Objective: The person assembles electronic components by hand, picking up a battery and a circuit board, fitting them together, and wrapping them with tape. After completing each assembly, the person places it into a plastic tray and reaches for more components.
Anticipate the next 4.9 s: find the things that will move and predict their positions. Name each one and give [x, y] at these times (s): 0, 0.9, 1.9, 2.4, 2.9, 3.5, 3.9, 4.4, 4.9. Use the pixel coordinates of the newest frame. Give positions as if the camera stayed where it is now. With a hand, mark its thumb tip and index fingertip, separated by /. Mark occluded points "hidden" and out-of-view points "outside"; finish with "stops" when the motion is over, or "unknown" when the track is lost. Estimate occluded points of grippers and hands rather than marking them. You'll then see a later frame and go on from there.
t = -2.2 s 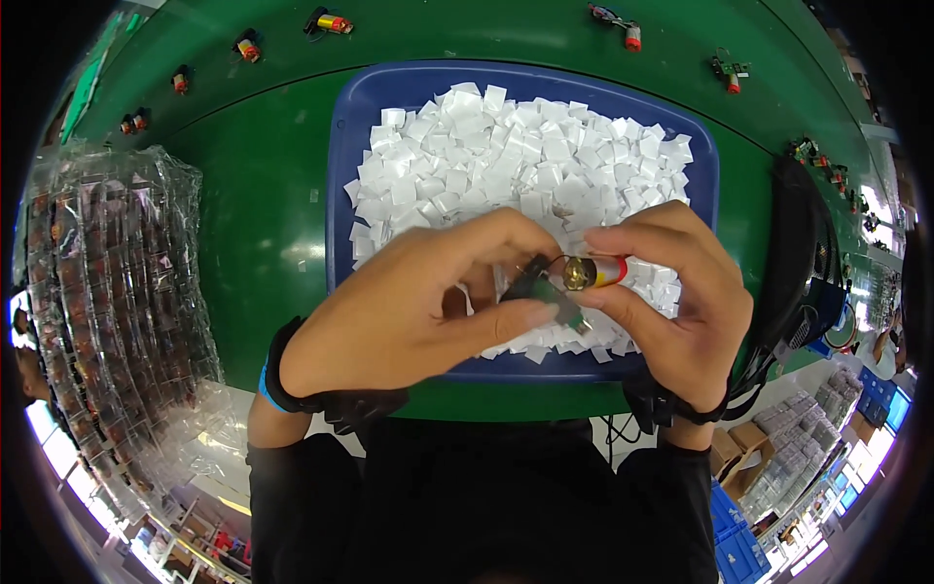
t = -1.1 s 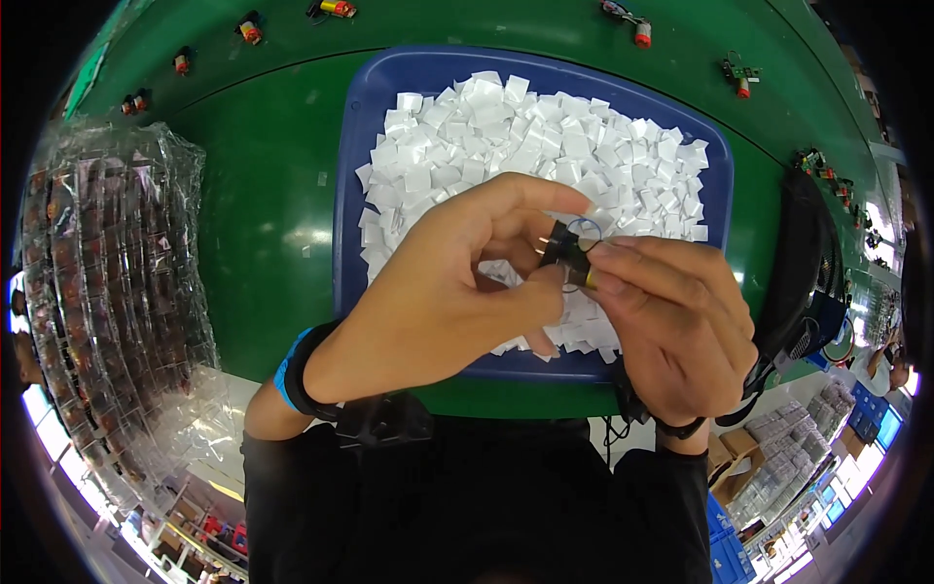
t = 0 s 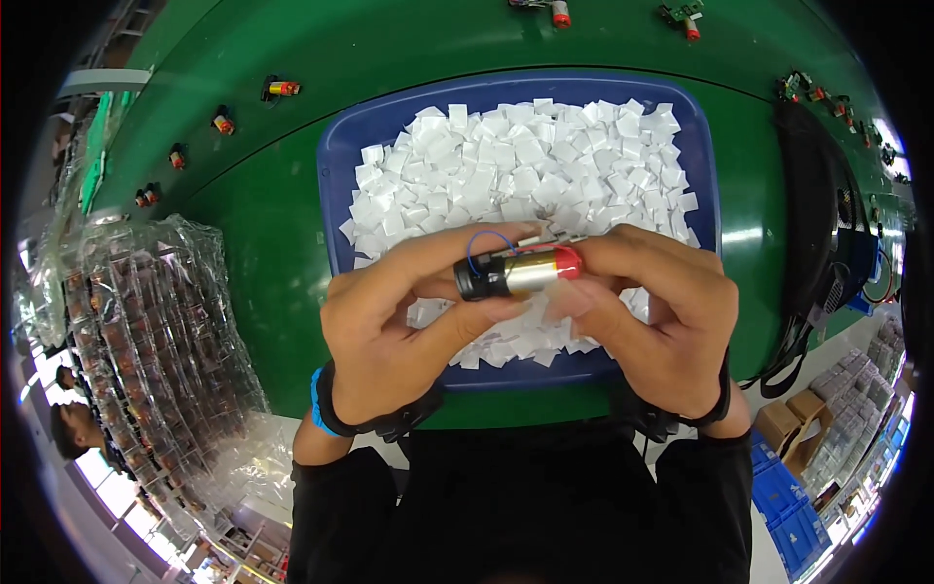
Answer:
battery and circuit board assembly: [518, 272] [429, 184] [356, 61] stops
battery and circuit board assembly: [547, 10] [547, 10] [528, 219] [531, 257] [532, 249] [536, 258] [545, 270] [544, 278] [537, 285]
left hand: [509, 305]/[501, 229] [457, 195]/[441, 164] [502, 216]/[465, 169] [462, 262]/[456, 207] [509, 288]/[493, 224] [518, 308]/[498, 200] [521, 320]/[503, 231] [526, 332]/[508, 246] [513, 296]/[512, 242]
right hand: [551, 313]/[560, 265] [562, 296]/[535, 283] [597, 261]/[605, 225] [592, 286]/[584, 266] [581, 285]/[582, 273] [588, 246]/[599, 214] [566, 307]/[572, 280] [573, 272]/[574, 251] [569, 312]/[554, 238]

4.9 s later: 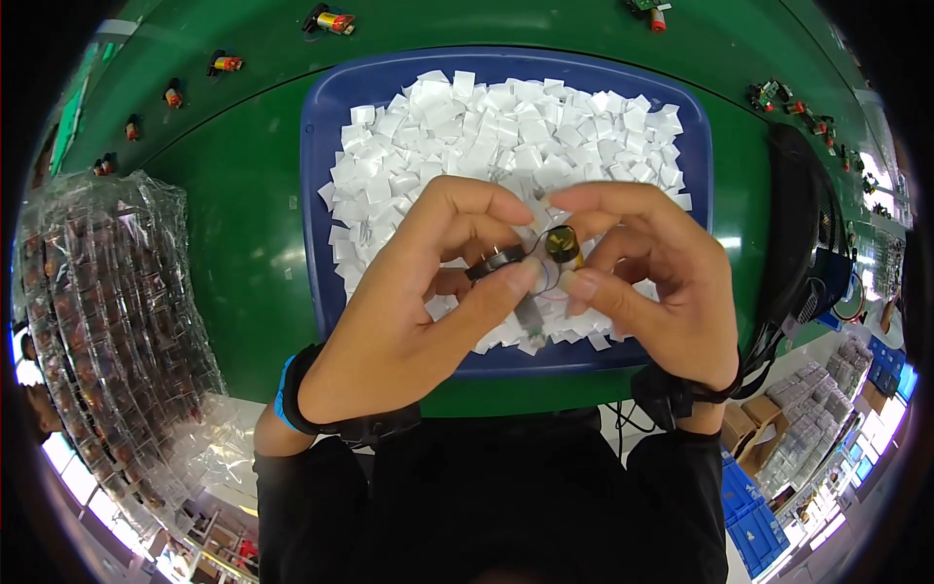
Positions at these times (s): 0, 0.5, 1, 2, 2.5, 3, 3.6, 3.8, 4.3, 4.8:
battery and circuit board assembly: [534, 269] [524, 283] [530, 269] [534, 247] [540, 256] [546, 243] [543, 255] [530, 257] [515, 283] [449, 93]
left hand: [513, 278]/[515, 220] [503, 293]/[519, 259] [509, 316]/[508, 234] [516, 269]/[552, 199] [526, 282]/[546, 231] [524, 271]/[525, 188] [523, 282]/[534, 218] [523, 296]/[530, 225] [538, 320]/[537, 260] outside
right hand: [570, 299]/[560, 220] [556, 293]/[552, 233] [563, 291]/[566, 264] [571, 268]/[596, 268] [564, 282]/[603, 282] [565, 290]/[608, 231] [572, 282]/[601, 211] [549, 304]/[582, 217] [550, 309]/[565, 274] [580, 271]/[596, 208]

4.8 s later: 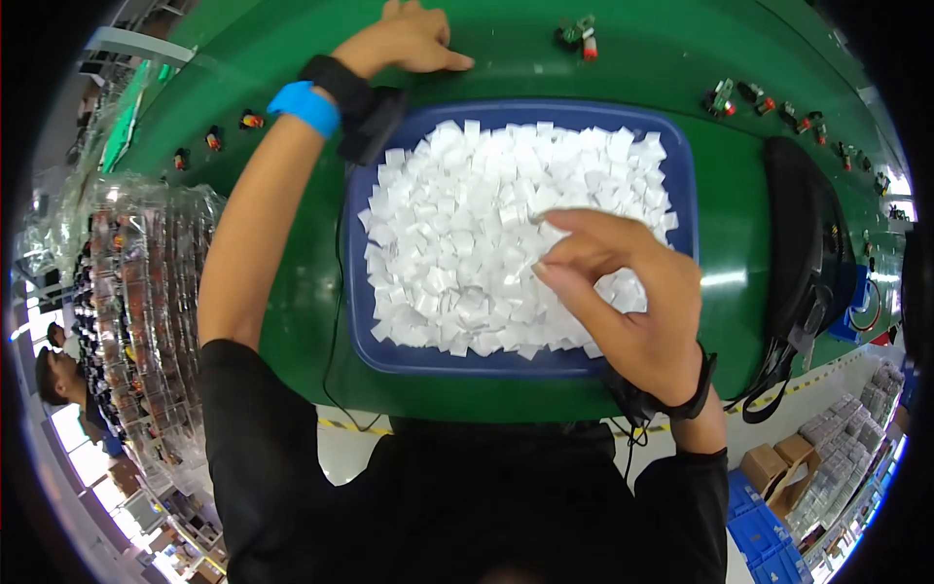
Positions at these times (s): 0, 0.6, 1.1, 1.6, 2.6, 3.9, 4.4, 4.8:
battery and circuit board assembly: [448, 142] [420, 57] stops
battery and circuit board assembly: [578, 36] [538, 136] [512, 252] [515, 241] [509, 247] [497, 296] [497, 298] [515, 269]
left hand: [482, 53]/[460, 34] [519, 148]/[511, 112] [480, 285]/[475, 224] [505, 289]/[497, 218] [503, 285]/[496, 241] [481, 245]/[509, 268] [474, 239]/[508, 261] [482, 273]/[503, 241]
right hand: [553, 273]/[556, 218] [589, 242]/[605, 189] [554, 297]/[539, 255] [540, 280]/[548, 233] [564, 256]/[564, 237] [520, 320]/[528, 301] [509, 335]/[523, 296] [527, 302]/[538, 281]

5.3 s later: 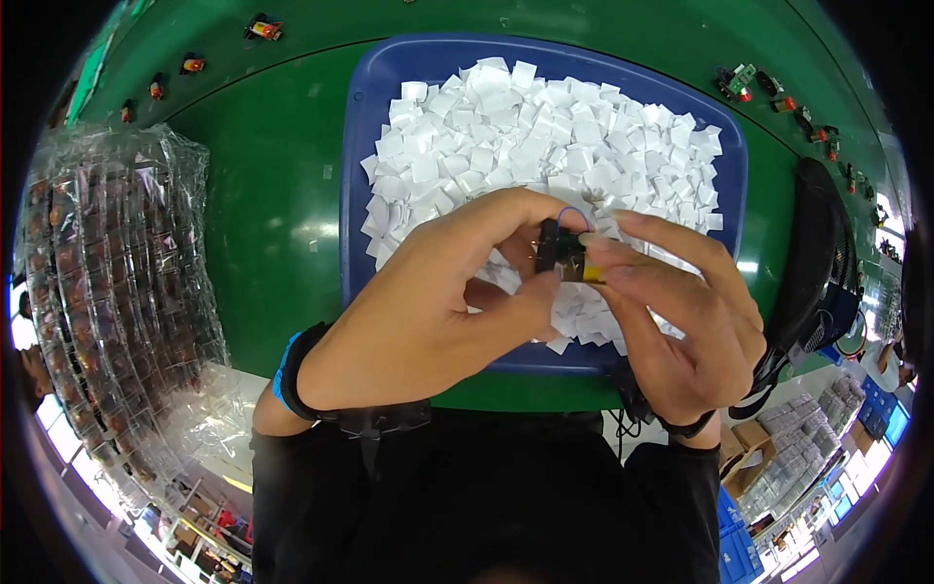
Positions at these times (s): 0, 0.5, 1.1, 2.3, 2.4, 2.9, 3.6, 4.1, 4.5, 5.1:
battery and circuit board assembly: [572, 255] [578, 235] [570, 260] outside stops
battery and circuit board assembly: [737, 83] [737, 83] [737, 83] [737, 83] [737, 83] [711, 61] [568, 263] [558, 260] [557, 259] [570, 308]
left hand: [545, 287]/[577, 228] [576, 275]/[576, 196] [561, 281]/[598, 207] outside outside [714, 49]/[691, 63] [570, 325]/[506, 293] [552, 300]/[540, 243] [542, 305]/[536, 255] [545, 319]/[552, 286]
right hand: [606, 269]/[633, 261] [622, 287]/[669, 254] [621, 275]/[608, 243] [637, 278]/[676, 266] [635, 277]/[671, 267] [659, 252]/[692, 236] [590, 295]/[603, 278] [603, 290]/[613, 282] [603, 281]/[623, 266] [589, 313]/[592, 254]

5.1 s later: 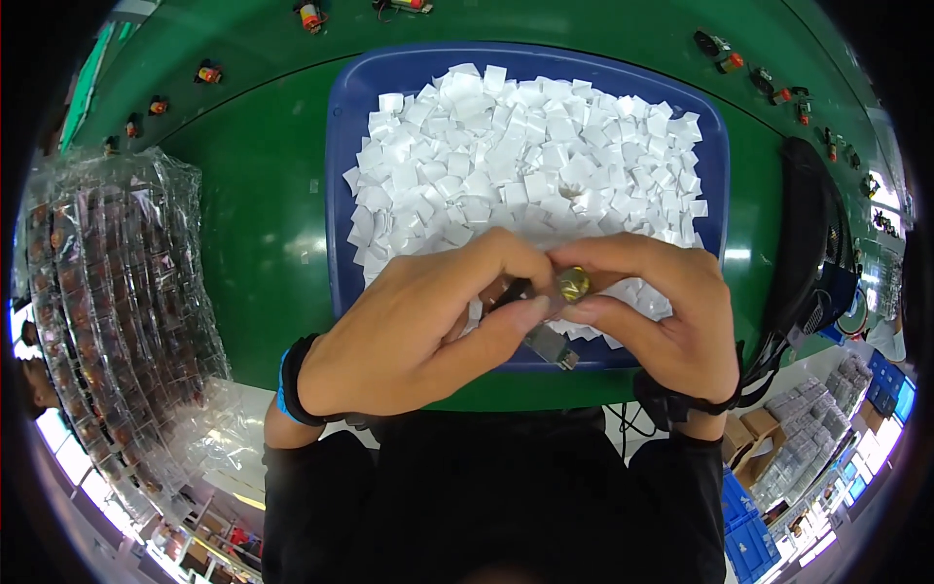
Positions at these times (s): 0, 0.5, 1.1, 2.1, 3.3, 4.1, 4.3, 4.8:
battery and circuit board assembly: [546, 307] [558, 291] [548, 302] [550, 256] [556, 273] [487, 19] [458, 4] [434, 13]
left hand: [524, 320]/[529, 287] [515, 298]/[522, 265] [527, 335]/[536, 262] [543, 298]/[556, 241] [517, 285]/[562, 232] [505, 13]/[475, 9] [468, 6]/outside [86, 483]/[80, 471]
right hand: [568, 311]/[565, 252] [568, 321]/[588, 264] [565, 343]/[579, 305] [578, 274]/[608, 266] [586, 288]/[569, 284] [599, 295]/[613, 284] [613, 286]/[625, 280] unknown

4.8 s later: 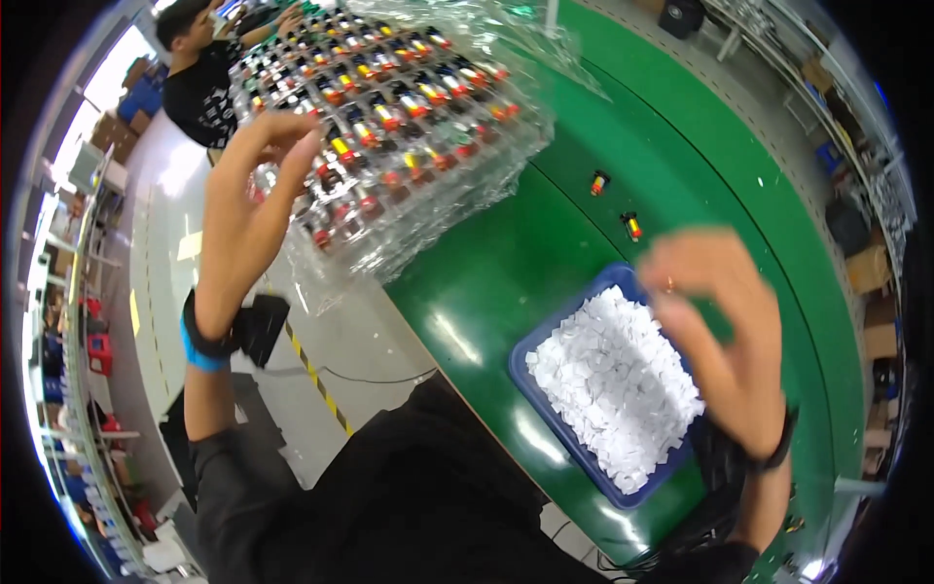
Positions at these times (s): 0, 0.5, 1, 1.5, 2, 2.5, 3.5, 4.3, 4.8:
bunch of red-capped battery assemblies: [333, 153] [333, 153] [333, 153] [340, 154] [342, 144] [326, 141] [334, 147] [303, 97] [513, 262]
bunch of red-capped battery assemblies: [416, 99] [416, 99] [416, 99] [390, 114] [394, 113] [401, 89] [403, 73] [561, 253] [555, 252]
left hand: [331, 156]/[331, 144] [373, 148]/[347, 115] [360, 134]/[360, 111] [358, 134]/[362, 115] [368, 124]/[364, 112] [356, 159]/[350, 115] [371, 156]/[347, 124] [313, 74]/[294, 53] [531, 258]/[514, 238]
right hand: [660, 320]/[661, 292] [380, 120]/[375, 96] [378, 110]/[386, 95] [390, 118]/[400, 95] [392, 114]/[402, 99] [412, 119]/[409, 88] [394, 114]/[403, 78] [537, 252]/[544, 244] [538, 252]/[544, 242]

